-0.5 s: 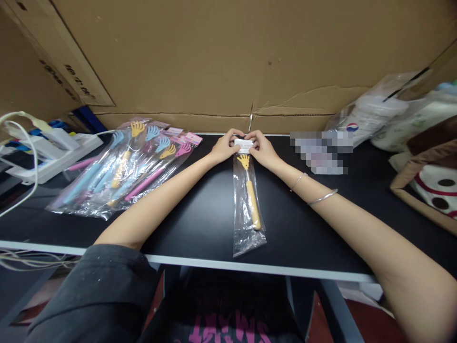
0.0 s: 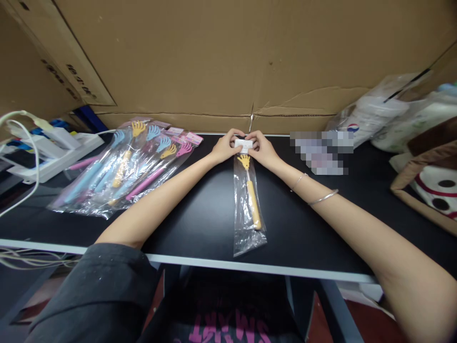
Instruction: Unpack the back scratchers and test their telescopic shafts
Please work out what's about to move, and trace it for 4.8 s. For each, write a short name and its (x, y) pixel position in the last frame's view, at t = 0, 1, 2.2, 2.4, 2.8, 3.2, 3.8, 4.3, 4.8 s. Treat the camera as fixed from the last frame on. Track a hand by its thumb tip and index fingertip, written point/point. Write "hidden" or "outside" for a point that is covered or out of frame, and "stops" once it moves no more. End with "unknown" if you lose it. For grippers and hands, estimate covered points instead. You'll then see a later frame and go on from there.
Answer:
yellow back scratcher: (251, 191) (251, 190) (270, 183) (272, 185) (260, 186) (243, 187) (243, 182) (239, 185) (240, 187)
clear plastic sleeve: (247, 201) (247, 201) (284, 192) (290, 195) (274, 195) (252, 198) (252, 191) (246, 194) (247, 197)
left hand: (240, 149)/(243, 137) (235, 146)/(244, 138) (245, 138)/(248, 133) (244, 140)/(246, 135) (241, 140)/(243, 134) (241, 139)/(246, 137) (241, 140)/(242, 138) (240, 138)/(237, 143) (239, 138)/(236, 148)

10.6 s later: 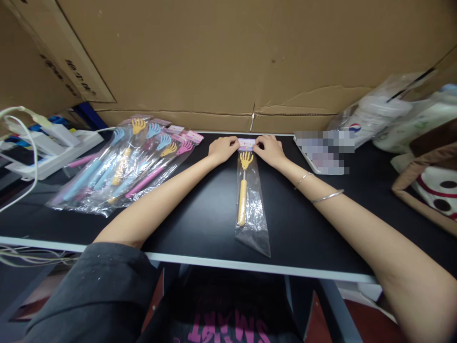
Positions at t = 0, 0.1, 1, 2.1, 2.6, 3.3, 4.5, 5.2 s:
yellow back scratcher: (243, 188) (243, 188) (245, 187) (243, 189) (242, 186) (237, 178) (225, 163) (184, 161)
clear plastic sleeve: (251, 198) (251, 198) (253, 198) (250, 192) (247, 186) (241, 175) (225, 151) (184, 157)
lilac label card: (246, 145) (246, 145) (246, 144) (249, 144) (250, 146) (240, 134) (192, 132) (207, 132)
left hand: (238, 141)/(239, 148) (238, 142)/(238, 148) (238, 142)/(237, 149) (245, 145)/(250, 135) (246, 145)/(246, 140) (235, 132)/(233, 131) (213, 168)/(224, 167) (179, 174)/(183, 168)
right hand: (254, 146)/(254, 149) (253, 147)/(254, 149) (254, 146)/(254, 149) (255, 136)/(258, 132) (252, 129)/(252, 128) (247, 133)/(246, 134) (234, 169)/(231, 164) (184, 176)/(184, 166)

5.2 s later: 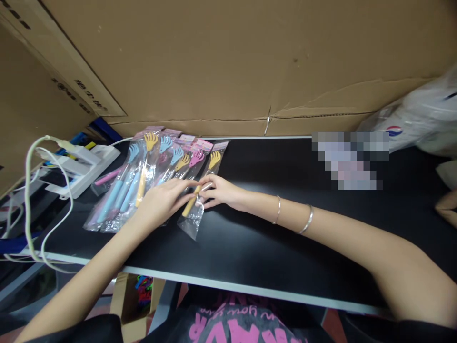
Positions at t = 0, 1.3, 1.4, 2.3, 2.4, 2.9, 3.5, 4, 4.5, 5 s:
yellow back scratcher: (199, 187) (195, 185) (195, 185) (195, 185) (195, 185) (195, 185) (195, 185) (195, 185) (194, 184) (214, 189)
clear plastic sleeve: (201, 192) (196, 196) (194, 195) (194, 195) (194, 195) (194, 195) (194, 195) (192, 194) (191, 194) (206, 196)
lilac label card: (220, 147) (218, 144) (219, 145) (219, 145) (219, 145) (219, 145) (219, 145) (229, 144) (241, 144) (255, 143)
left hand: (195, 196)/(198, 186) (208, 179)/(205, 172) (225, 167)/(223, 163) (259, 146)/(263, 145) (259, 146)/(264, 145) (259, 146)/(263, 145) (259, 146)/(263, 145) (250, 146)/(247, 142) (220, 145)/(219, 141) (248, 141)/(247, 142)
right hand: (200, 196)/(199, 186) (255, 172)/(250, 170) (257, 166)/(253, 166) (264, 167)/(257, 169) (264, 168)/(257, 169) (263, 167)/(257, 168) (264, 167)/(257, 168) (264, 168)/(257, 169) (264, 168)/(257, 169) (257, 165)/(244, 157)

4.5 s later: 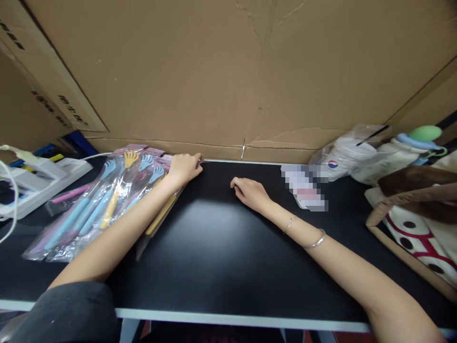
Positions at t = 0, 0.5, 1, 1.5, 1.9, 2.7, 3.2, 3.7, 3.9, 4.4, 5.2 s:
yellow back scratcher: (169, 202) (186, 205) (187, 213) (182, 215) (170, 200) (188, 172) (228, 185) (245, 185) (234, 187) (231, 195) (231, 195)
clear plastic sleeve: (164, 212) (177, 211) (178, 214) (177, 215) (166, 200) (172, 154) (142, 157) (147, 186) (151, 197) (138, 231) (138, 231)
lilac label card: (218, 166) (229, 166) (230, 175) (243, 167) (211, 173) (211, 173) (211, 173) (211, 173) (211, 173) (209, 173) hidden
pink back scratcher: (151, 204) (151, 204) (151, 204) (151, 204) (151, 204) (151, 204) (151, 204) (151, 204) (151, 204) (160, 207) (158, 211)
pink label card: (182, 168) (182, 168) (182, 168) (182, 168) (182, 168) (182, 168) (182, 168) (182, 168) (182, 168) (191, 169) (201, 176)
left hand: (200, 165)/(199, 161) (223, 164)/(222, 165) (227, 172)/(226, 170) (221, 174)/(223, 173) (201, 150)/(203, 148) (143, 116)/(140, 115) (107, 133)/(101, 128) (111, 141)/(110, 132) (136, 157)/(130, 145) (193, 181)/(185, 172) (200, 182)/(198, 178)
right hand: (238, 188)/(233, 189) (230, 185)/(219, 177) (234, 177)/(234, 170) (245, 166)/(248, 167) (219, 163)/(218, 162) (210, 201)/(210, 200) (261, 189)/(261, 194) (256, 205)/(252, 197) (237, 214)/(234, 204) (208, 174)/(206, 171) (213, 171)/(211, 174)

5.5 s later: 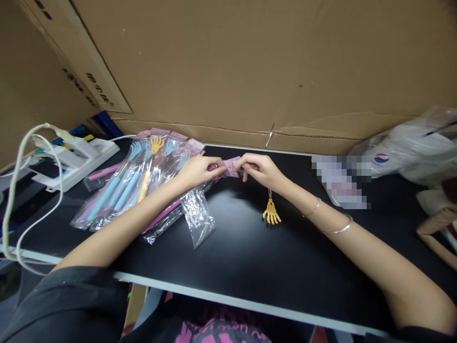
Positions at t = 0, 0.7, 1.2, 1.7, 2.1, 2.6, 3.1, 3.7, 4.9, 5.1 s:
clear plastic sleeve: (194, 208) (194, 208) (194, 208) (194, 208) (194, 208) (194, 208) (194, 208) (194, 208) (194, 201) (193, 198)
pink back scratcher: (182, 197) (179, 196) (203, 151) (207, 148) (205, 155) (316, 188) (310, 195) (292, 196) stops
clear plastic sleeve: (179, 205) (179, 200) (192, 126) (197, 136) (197, 142) (141, 141) (156, 183) (155, 215) (179, 199) (177, 196)
pink label card: (231, 168) (243, 165) stops
left hand: (226, 168)/(221, 170) (221, 154)/(218, 159) (171, 84)/(178, 85) (160, 109)/(160, 107) (162, 110)/(162, 107) (104, 97)/(109, 92) (176, 131)/(170, 128) (180, 187)/(174, 170) (179, 179)/(175, 168) (176, 174)/(172, 167)
right hand: (240, 166)/(237, 170) (251, 150)/(249, 146) (220, 196)/(216, 179) (242, 178)/(247, 173) (230, 188)/(232, 180) (356, 156)/(360, 159) (331, 223)/(343, 227) (198, 191)/(198, 181) (204, 185)/(203, 174) (203, 182)/(202, 171)

